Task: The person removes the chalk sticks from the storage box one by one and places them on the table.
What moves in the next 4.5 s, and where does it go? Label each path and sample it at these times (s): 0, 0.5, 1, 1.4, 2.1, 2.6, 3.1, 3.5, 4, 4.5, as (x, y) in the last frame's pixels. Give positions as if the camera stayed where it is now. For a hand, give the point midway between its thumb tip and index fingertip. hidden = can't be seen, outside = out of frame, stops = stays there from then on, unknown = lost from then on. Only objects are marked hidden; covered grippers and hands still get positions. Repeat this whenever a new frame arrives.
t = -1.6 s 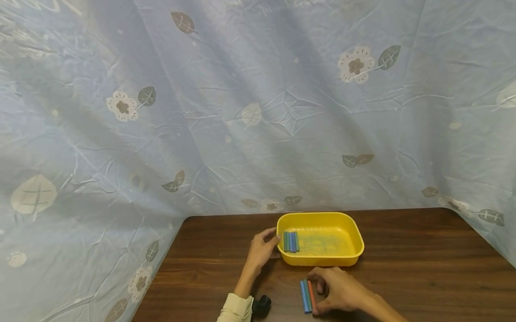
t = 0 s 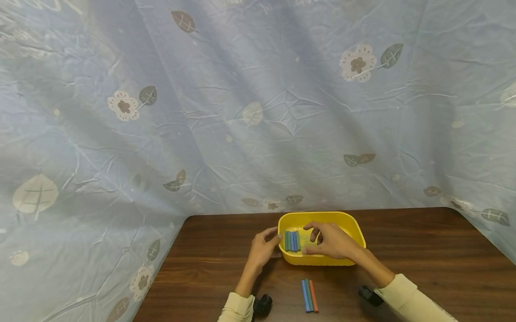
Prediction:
green chalk stick: (298, 241) (298, 241) (298, 241) (298, 241) (299, 241) (299, 239) (301, 239) (304, 240) (307, 248) (309, 266)
right hand: (302, 240) (300, 237) (298, 239) (297, 239) (297, 241) (298, 238) (299, 238) (302, 239) (304, 246) (305, 263)

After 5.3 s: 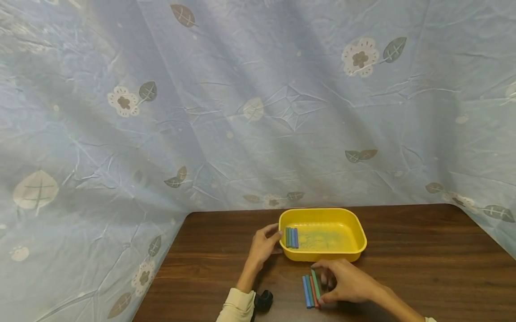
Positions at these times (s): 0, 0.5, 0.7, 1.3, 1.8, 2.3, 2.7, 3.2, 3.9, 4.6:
right hand: (313, 283) (314, 289) (315, 289) (314, 290) (308, 276) (302, 253) (303, 236) (302, 231) (297, 235) (296, 238)

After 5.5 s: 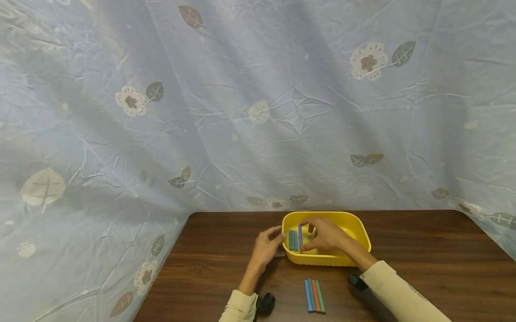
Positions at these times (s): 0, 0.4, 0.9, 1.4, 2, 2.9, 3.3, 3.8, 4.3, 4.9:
violet-blue chalk stick: (301, 238) (305, 236) (309, 239) (313, 252) (319, 279) (323, 295) stops
right hand: (299, 236) (303, 234) (306, 238) (310, 251) (317, 277) (322, 294) (322, 296) (321, 296) (314, 281) (308, 249)

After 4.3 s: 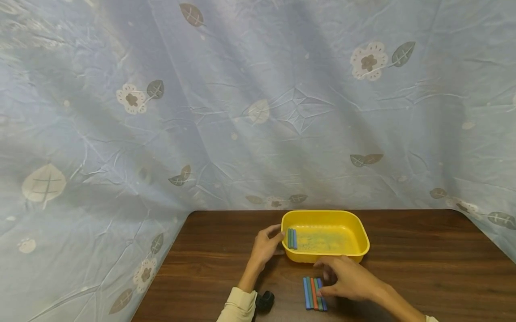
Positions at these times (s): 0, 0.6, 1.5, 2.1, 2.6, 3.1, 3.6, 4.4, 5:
light blue chalk stick: (295, 239) (295, 239) (295, 239) (295, 239) (295, 239) (296, 240) (301, 236) (306, 240) (310, 254)
right hand: (314, 279) (308, 247) (303, 231) (296, 238) (294, 239) (294, 240) (300, 235) (305, 239) (308, 252)

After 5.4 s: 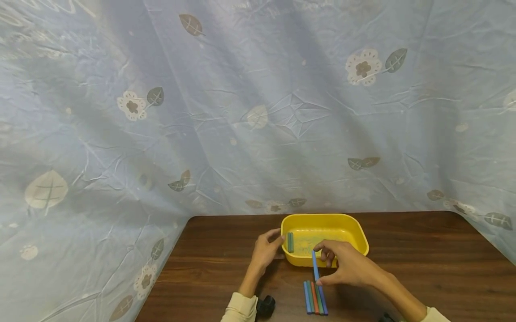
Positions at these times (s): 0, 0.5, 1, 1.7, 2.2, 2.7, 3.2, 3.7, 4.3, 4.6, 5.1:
light blue chalk stick: (315, 266) (322, 284) (327, 296) stops
right hand: (314, 266) (320, 282) (325, 296) (324, 298) (323, 298) (319, 286) (312, 256) (313, 242) (308, 234) (305, 234) (301, 235)

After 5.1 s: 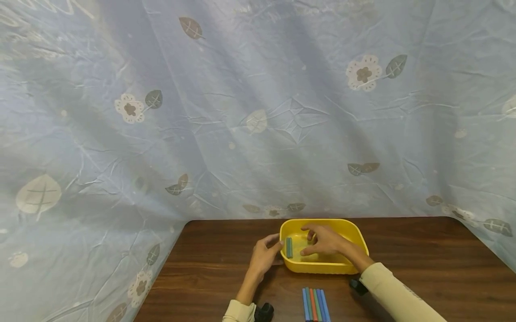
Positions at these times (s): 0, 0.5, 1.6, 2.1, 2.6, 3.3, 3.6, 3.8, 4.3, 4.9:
teal chalk stick: (291, 248) (291, 248) (291, 248) (292, 246) (292, 244) (298, 241) (302, 246) (304, 249) (315, 262) (320, 277)
right hand: (300, 240) (293, 245) (290, 247) (291, 245) (291, 240) (296, 239) (299, 244) (303, 248) (313, 262) (318, 277)

